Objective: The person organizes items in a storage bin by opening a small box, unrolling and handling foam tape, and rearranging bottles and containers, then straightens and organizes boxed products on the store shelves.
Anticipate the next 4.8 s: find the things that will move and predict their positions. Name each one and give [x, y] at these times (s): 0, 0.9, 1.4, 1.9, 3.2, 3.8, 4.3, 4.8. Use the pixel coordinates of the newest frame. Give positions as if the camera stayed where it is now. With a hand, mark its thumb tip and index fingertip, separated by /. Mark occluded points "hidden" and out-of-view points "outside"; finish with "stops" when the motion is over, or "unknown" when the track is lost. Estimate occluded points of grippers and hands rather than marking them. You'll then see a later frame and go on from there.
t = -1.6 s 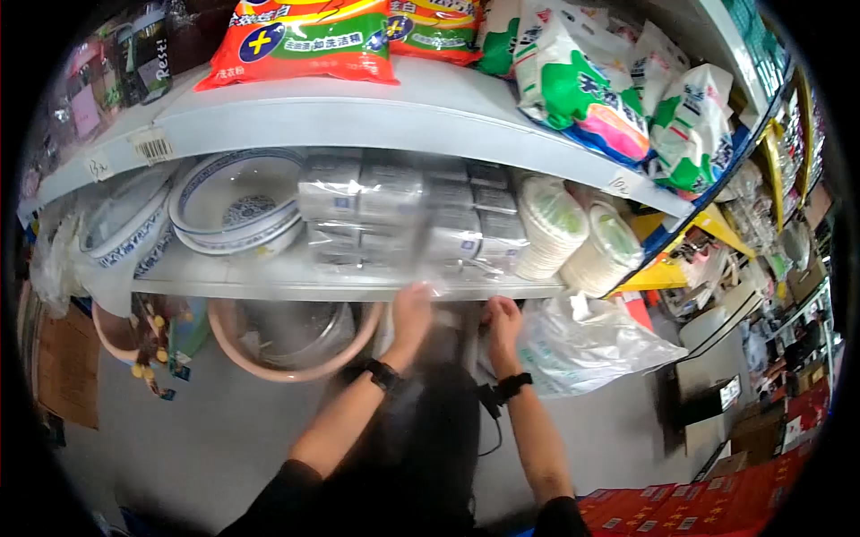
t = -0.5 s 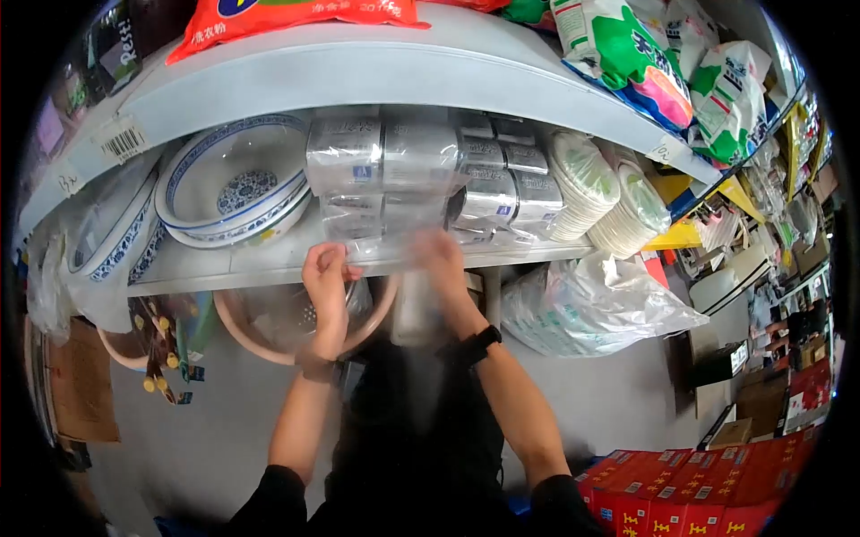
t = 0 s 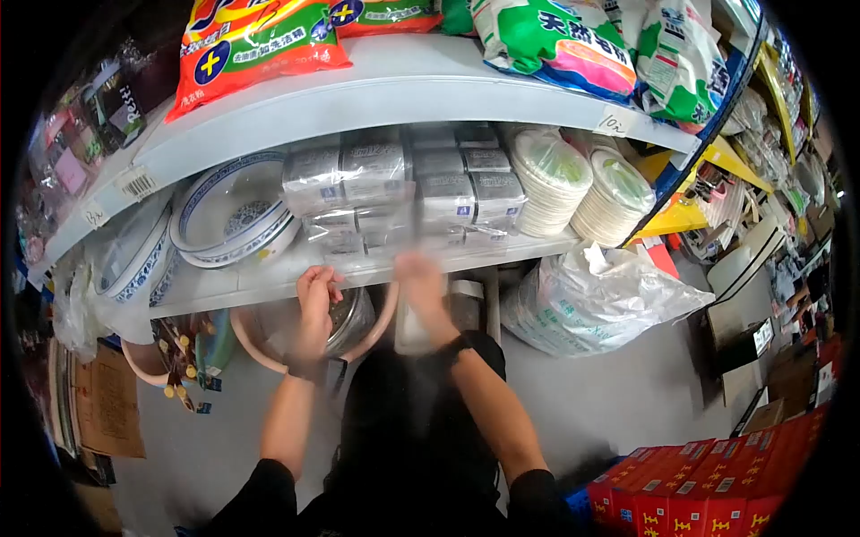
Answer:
left hand: [327, 267]/[331, 272] [315, 236]/[280, 204] [329, 203]/[294, 184] [328, 218]/[308, 201] [324, 249]/[300, 225] [257, 156]/[223, 106] [262, 142]/[230, 109] [242, 143]/[213, 104]
right hand: [399, 257]/[396, 260] [412, 224]/[430, 198] [383, 190]/[419, 172] [226, 470]/[211, 456] outside [441, 113]/[447, 58] [418, 124]/[439, 77] [410, 125]/[442, 74]

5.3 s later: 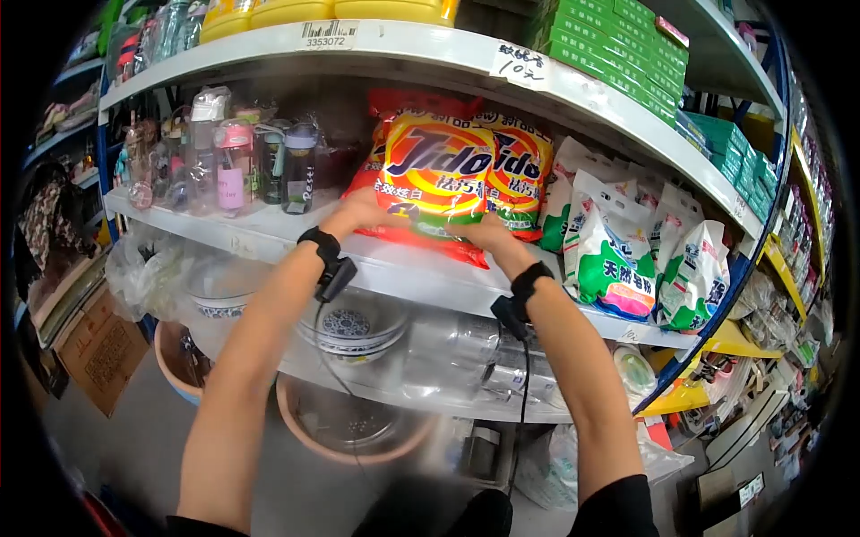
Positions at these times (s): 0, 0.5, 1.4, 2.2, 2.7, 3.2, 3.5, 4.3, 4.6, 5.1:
orange Tide detergent bag: [430, 175] [430, 178] [419, 161] [411, 163] [419, 174] [419, 174] [419, 174] hidden hidden hidden
left hand: [403, 226]/[394, 204] [405, 222]/[377, 187] [372, 225]/[357, 188] [456, 263]/[439, 212] [510, 397]/[510, 390] [505, 379]/[511, 366] [442, 436]/[439, 449] [444, 480]/[450, 467] [427, 479]/[433, 471] [420, 491]/[429, 485]
right hand: [448, 223]/[477, 209] [439, 222]/[446, 218] [425, 234]/[451, 201] [447, 230]/[465, 216] [461, 240]/[469, 229] [554, 283]/[560, 276] [543, 428]/[542, 430] [475, 499]/[481, 491] [475, 489]/[483, 477] [472, 505]/[477, 501]

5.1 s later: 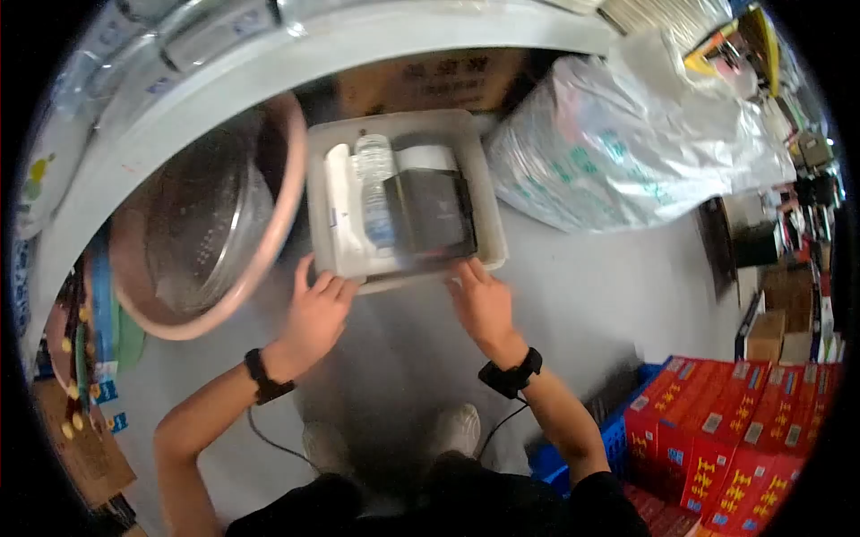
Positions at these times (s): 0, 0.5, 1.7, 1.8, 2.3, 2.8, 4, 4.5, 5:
translucent white storage bin: [403, 199] [407, 272] stops
black box base with gold interior: [419, 215] [419, 215] [376, 297] [374, 299] [375, 303] [357, 309] [291, 405] [288, 400] [277, 401]
black box lid with logo: [441, 213] [441, 213] [405, 302] [416, 299] [447, 308] [378, 310] [282, 410] [275, 408] [352, 418]
left hand: [340, 308]/[350, 288] [332, 392]/[340, 369] [350, 328]/[332, 276] [353, 329]/[328, 274] [354, 335]/[328, 276] [359, 342]/[337, 283] [262, 402]/[273, 384] [260, 396]/[272, 389] [280, 393]/[271, 383]
right hand: [455, 283]/[460, 272] [473, 339]/[490, 313] [406, 360]/[407, 254] [411, 361]/[413, 256] [425, 372]/[448, 263] [390, 364]/[385, 268] [300, 439]/[274, 385] [293, 436]/[266, 385] [374, 447]/[350, 390]

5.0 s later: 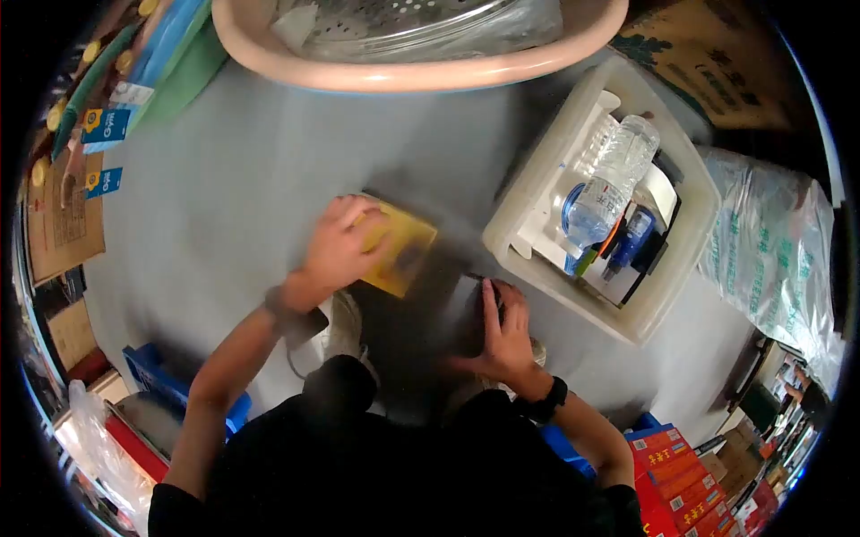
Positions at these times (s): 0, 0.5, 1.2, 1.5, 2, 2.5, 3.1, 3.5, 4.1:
black box lid with logo: [466, 315] [472, 294] [481, 286] hidden hidden hidden hidden hidden hidden
small blue, white and red stapler: [410, 252] [410, 252] [411, 229] [430, 262] [382, 196] [388, 235] [438, 253] [429, 257] [425, 295]
left hand: [384, 234]/[383, 215] [413, 263]/[408, 237] [386, 250]/[396, 234] [403, 271]/[419, 265] [355, 213]/[374, 183] [359, 223]/[378, 211] [422, 236]/[443, 213] [427, 280]/[443, 249] [422, 314]/[432, 268]
right hand: [456, 357]/[487, 282] [455, 335]/[484, 266] [438, 326]/[449, 280] [453, 284]/[456, 254] [450, 291]/[457, 262] [446, 293]/[450, 264] [405, 335]/[409, 285] [425, 318]/[429, 290] [431, 318]/[443, 281]

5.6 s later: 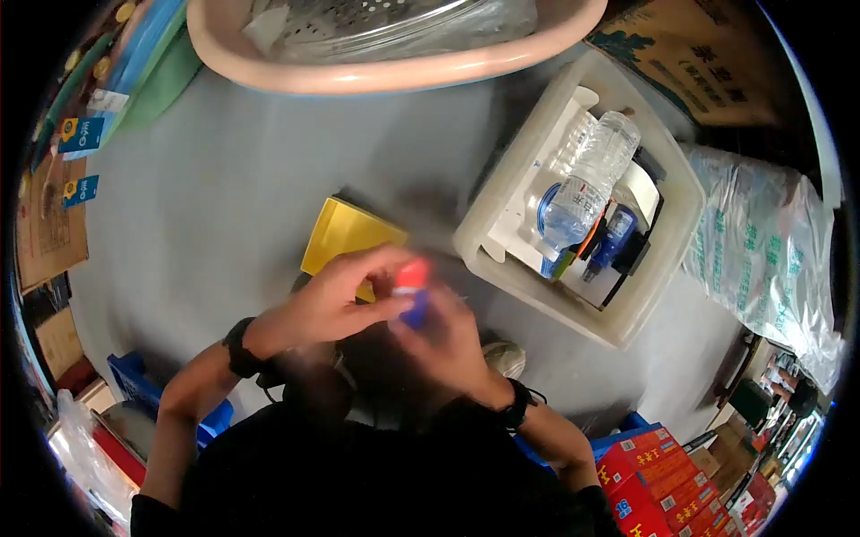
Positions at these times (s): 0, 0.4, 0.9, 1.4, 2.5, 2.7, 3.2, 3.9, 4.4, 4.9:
black box lid with logo: hidden hidden hidden hidden hidden hidden hidden [446, 289] [442, 341] [397, 311]
small blue, white and red stapler: [411, 293] [404, 290] [414, 286] [452, 281] [386, 250] [370, 253] [373, 247] [377, 240] stops
left hand: [404, 306]/[414, 278] [389, 304]/[412, 255] [390, 283]/[410, 250] [334, 171]/[351, 152] [339, 254]/[340, 243] [305, 270]/[299, 253] [353, 251]/[351, 244] [371, 277]/[368, 264] [348, 250]/[348, 236] [322, 240]/[327, 222]
right hand: [394, 324]/[410, 296] [403, 311]/[417, 285] [424, 301]/[439, 278] [464, 271]/[449, 256] [377, 263]/[389, 234] [370, 264]/[368, 242] [422, 302]/[426, 262] [442, 337]/[460, 262] [451, 390]/[469, 292] [400, 360]/[422, 250]

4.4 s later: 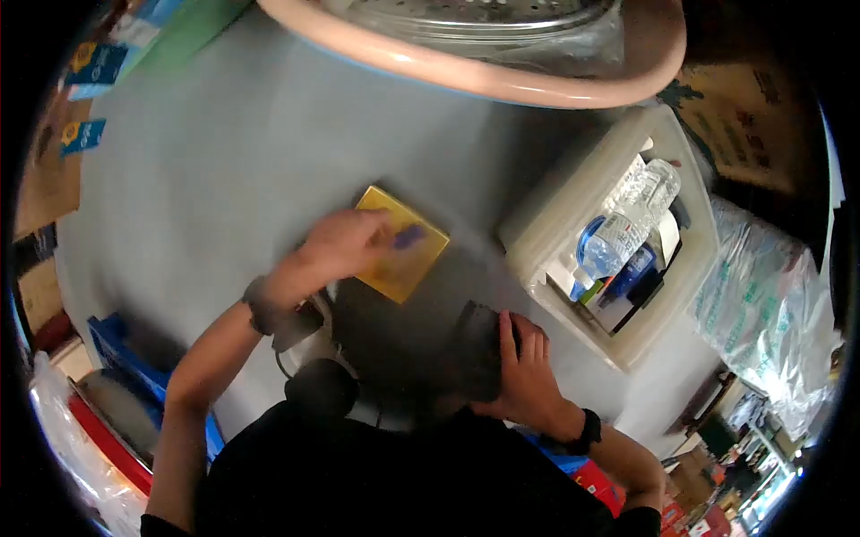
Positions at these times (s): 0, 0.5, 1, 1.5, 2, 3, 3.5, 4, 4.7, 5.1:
black box lid with logo: [473, 352] [439, 321] [430, 368] [440, 346] [393, 282] [402, 254] [392, 251] [390, 247] [382, 247] [382, 244]
small blue, white and red stapler: [407, 238] [411, 235] [416, 233] [388, 221] [396, 218] hidden hidden hidden hidden hidden
left hand: [385, 246]/[386, 231] [363, 233]/[371, 214] [395, 287]/[419, 266] [382, 265]/[391, 246] [370, 279]/[376, 229] [354, 252]/[363, 205] [349, 246]/[353, 207] [348, 240]/[352, 199] [344, 239]/[351, 204] [343, 240]/[350, 216]
right hand: [473, 399]/[509, 309] [432, 368]/[478, 264] [436, 409]/[466, 328] [439, 393]/[477, 307] [410, 340]/[454, 261] [393, 342]/[408, 291] [416, 315]/[433, 275] [410, 317]/[428, 278] [391, 293]/[419, 262] [414, 268]/[426, 258]

